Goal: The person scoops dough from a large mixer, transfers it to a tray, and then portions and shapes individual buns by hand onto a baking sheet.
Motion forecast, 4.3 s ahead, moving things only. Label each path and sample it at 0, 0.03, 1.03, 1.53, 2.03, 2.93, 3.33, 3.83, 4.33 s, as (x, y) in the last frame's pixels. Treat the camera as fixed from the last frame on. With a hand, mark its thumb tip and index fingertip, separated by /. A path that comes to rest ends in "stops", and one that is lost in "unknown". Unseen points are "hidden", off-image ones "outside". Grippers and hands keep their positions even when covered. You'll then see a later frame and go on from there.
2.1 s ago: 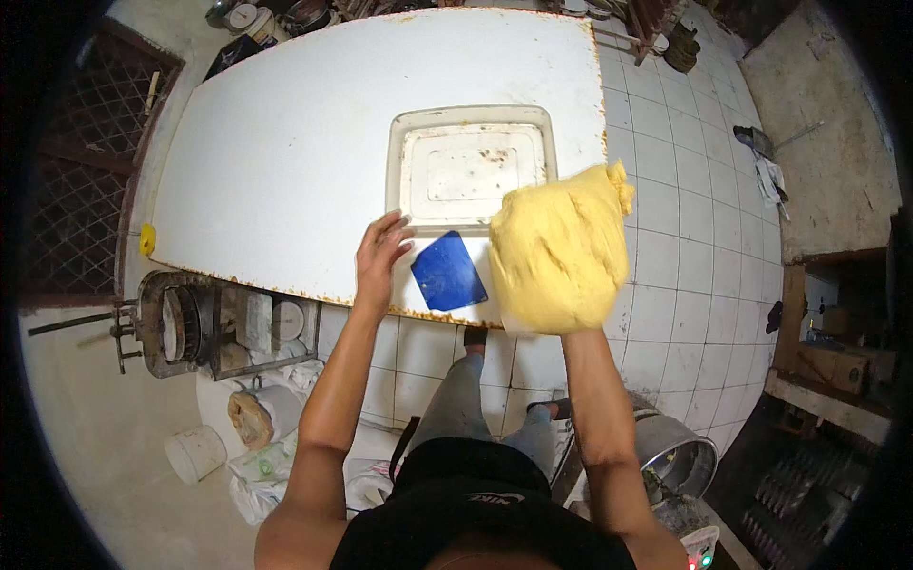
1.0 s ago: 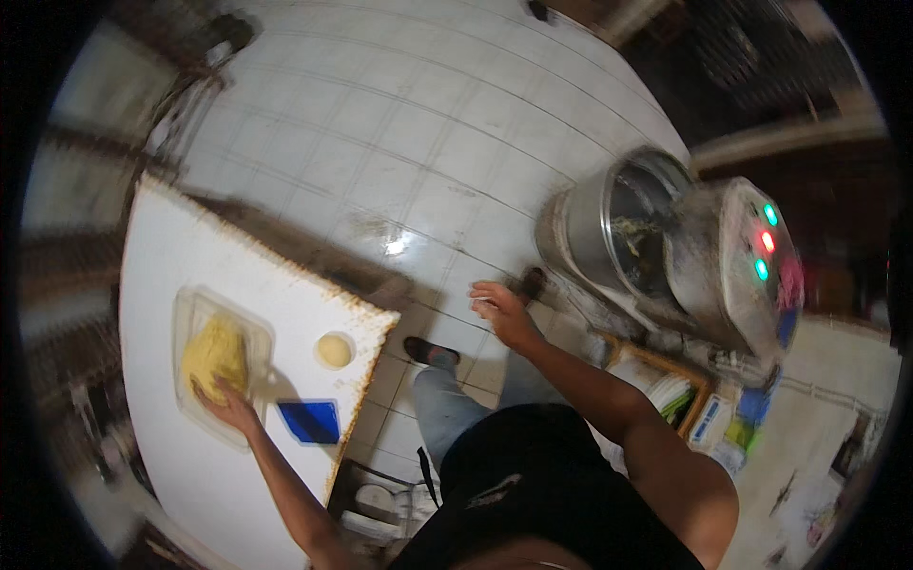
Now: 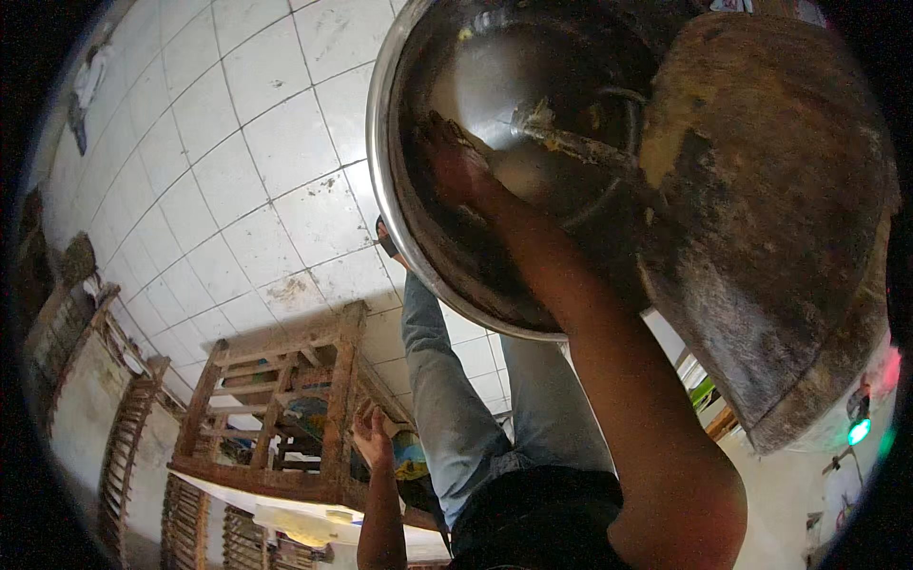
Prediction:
lump of yellow dough scraps: hidden hidden hidden hidden hidden hidden (498, 223) (479, 233) (457, 245)
left hand: (374, 412)/(368, 402) (371, 408)/(365, 398) (325, 364)/(322, 353) (346, 365)/(342, 353) (351, 366)/(347, 354) (334, 351)/(330, 335) (785, 433)/(836, 402) unknown
right hand: (426, 167)/(413, 134) (429, 175)/(415, 142) (480, 212)/(469, 192) (438, 185)/(428, 161) (459, 207)/(443, 193) (496, 221)/(495, 213) (501, 213)/(486, 208) (487, 225)/(467, 220) (463, 239)/(446, 235)

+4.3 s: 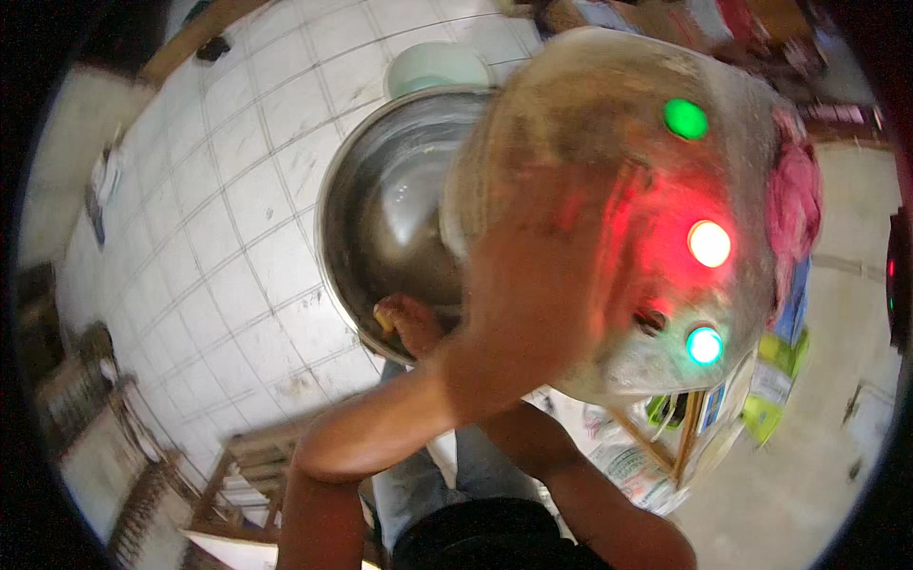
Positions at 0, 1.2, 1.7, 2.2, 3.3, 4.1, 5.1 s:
lump of yellow dough scraps: (384, 316) (367, 312) (385, 311) (385, 316) (442, 273) stops
black rotary mixer switch: (632, 177) (659, 178) (659, 178) (659, 178) hidden hidden hidden
black rotary mixer switch: (648, 321) (679, 295) (673, 293) hidden hidden hidden hidden
left hand: (635, 261)/(631, 190) (683, 349)/(678, 321) (670, 348)/(663, 317) (692, 344)/(688, 317) (356, 373)/(355, 369) (344, 393)/(344, 389) (363, 386)/(364, 382)
right hand: (385, 311)/(377, 311) (375, 302)/(372, 301) (385, 316)/(389, 310) (387, 312)/(390, 310) (442, 277)/(446, 266) (523, 194)/(530, 195) (494, 190)/(505, 195)

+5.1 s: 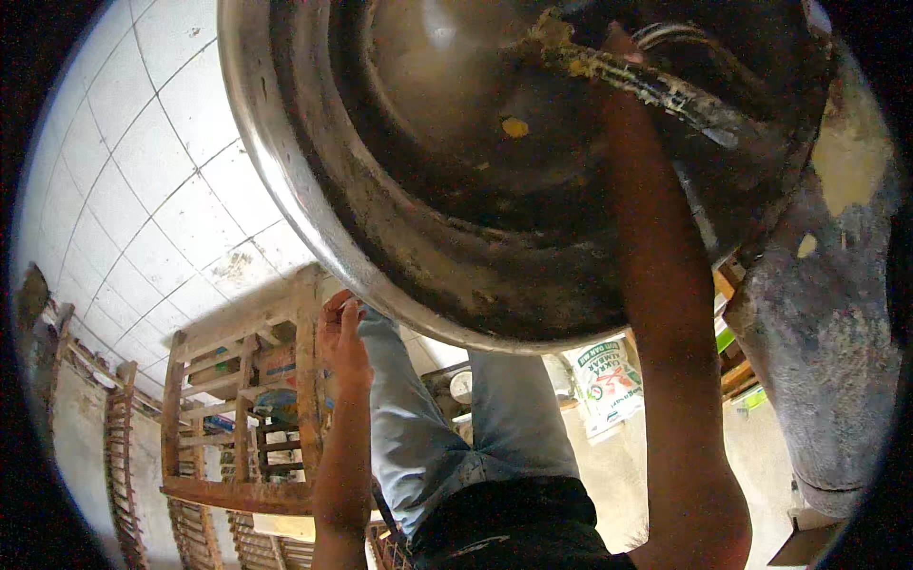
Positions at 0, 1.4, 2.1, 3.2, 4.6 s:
left hand: (348, 306)/(347, 294) (329, 306)/(331, 296) (339, 304)/(340, 294) (343, 307)/(339, 299) (333, 290)/(336, 281)
right hand: (618, 24)/(615, 35) (601, 58)/(596, 74) (582, 76)/(595, 94) (616, 5)/(628, 16) (568, 91)/(584, 108)

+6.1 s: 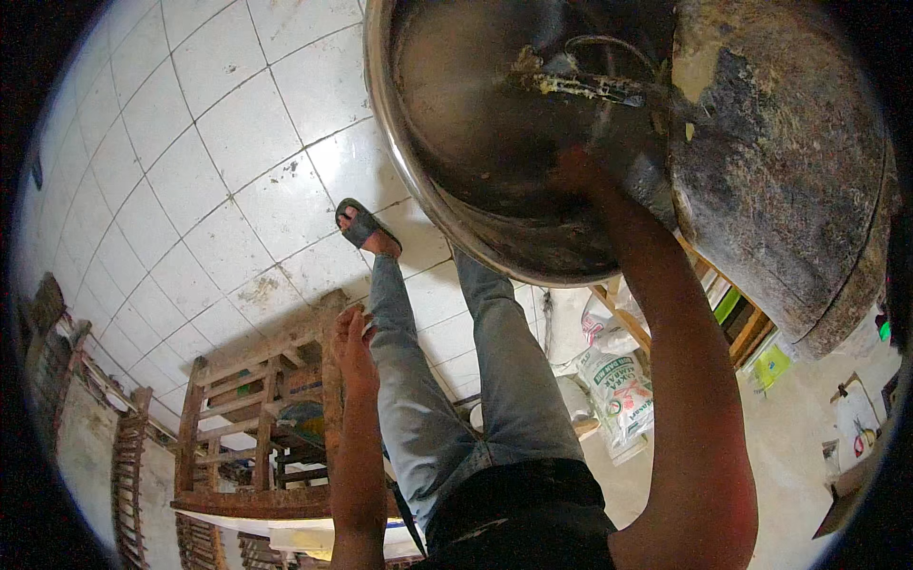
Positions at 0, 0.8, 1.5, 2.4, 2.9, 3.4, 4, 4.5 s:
small pale dough ball: hidden hidden hidden (348, 520) (348, 520) (350, 518) outside hidden
lump of yellow dough scraps: hidden (478, 172) (505, 234) outside outside hidden hidden hidden
left hand: (356, 315)/(358, 307) (353, 310)/(353, 301) (361, 318)/(363, 300) outside (463, 534)/(460, 529) (438, 537)/(434, 530) (370, 555)/(364, 548) outside/(352, 563)
right hand: (560, 177)/(562, 167) (484, 185)/(478, 166) (558, 180)/(497, 170) outside outside (369, 516)/(346, 522) unknown

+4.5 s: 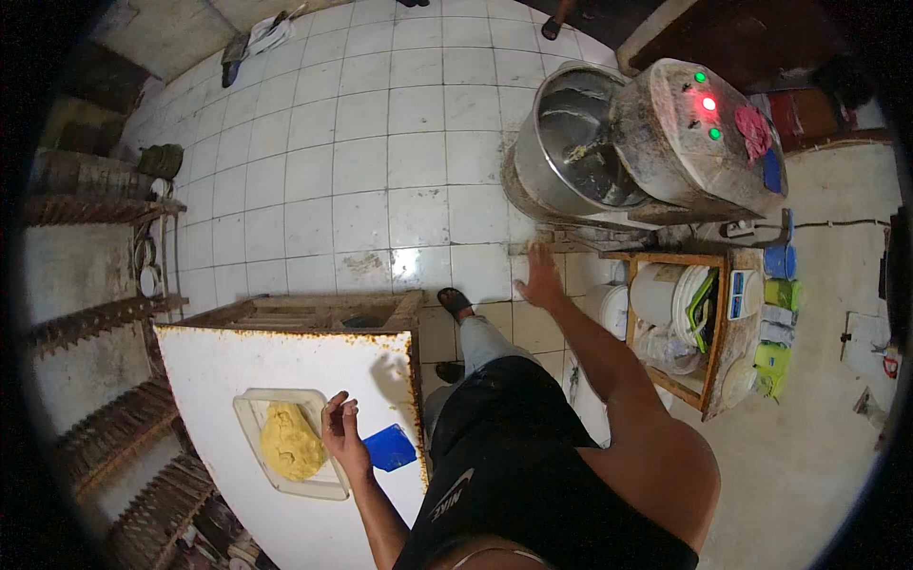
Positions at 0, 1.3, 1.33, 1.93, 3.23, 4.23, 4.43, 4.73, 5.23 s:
large yellow dough mass: (291, 440) (299, 440) (298, 443) (290, 456) (352, 7) outside outside outside outside
translucent plastic tray: (291, 443) (303, 442) (303, 446) (306, 437) (351, 7) outside outside outside outside
left hand: (350, 401)/(347, 391) (330, 468)/(335, 473) (328, 469)/(334, 473) (323, 479)/(334, 478) (272, 82)/(271, 104) outside outside outside outside
right hand: (527, 276)/(539, 241) (332, 397)/(320, 382) (327, 405)/(311, 391) (305, 469)/(280, 448) (430, 0)/outside outside outside outside outside

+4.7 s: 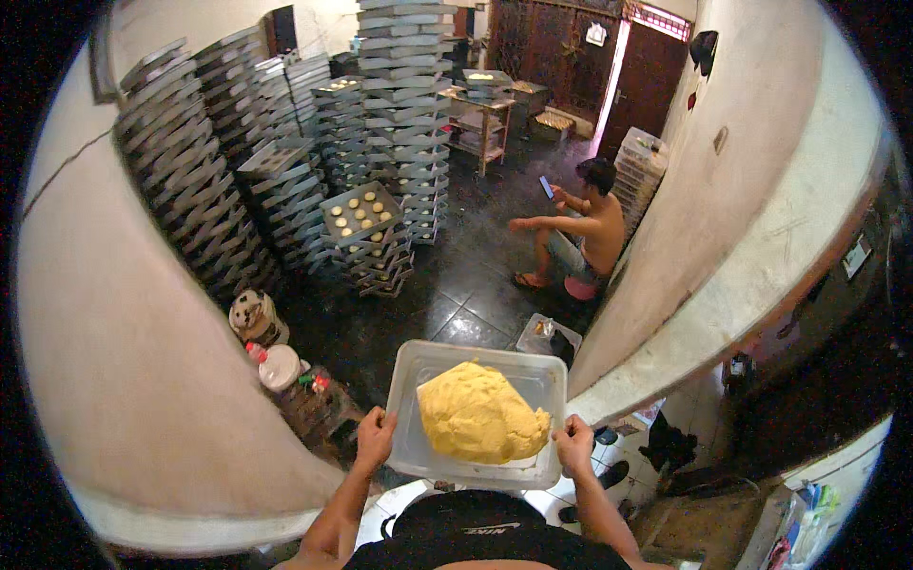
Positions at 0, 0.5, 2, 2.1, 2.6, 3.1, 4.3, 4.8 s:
large yellow dough mass: (479, 413) (506, 237) (506, 105) (501, 101) (480, 83) (436, 88) (442, 97) (442, 97)
translucent plastic tray: (476, 415) (502, 246) (505, 112) (500, 107) (479, 89) (435, 93) (441, 101) (441, 101)
round dough bun: hidden hidden (507, 80) (507, 80) (507, 80) (507, 80) (507, 80) (469, 92)
left hand: (396, 422)/(385, 433) (447, 239)/(437, 248) (483, 119)/(484, 121) (479, 116)/(481, 118) (457, 95)/(457, 96) (412, 95)/(410, 95) (431, 89)/(430, 88) (466, 75)/(467, 76)
right hand: (557, 439)/(568, 441) (561, 258)/(567, 260) (530, 103)/(532, 103) (525, 97)/(528, 97) (502, 81)/(505, 80) (457, 90)/(459, 90) (492, 95)/(495, 100) (469, 75)/(473, 78)

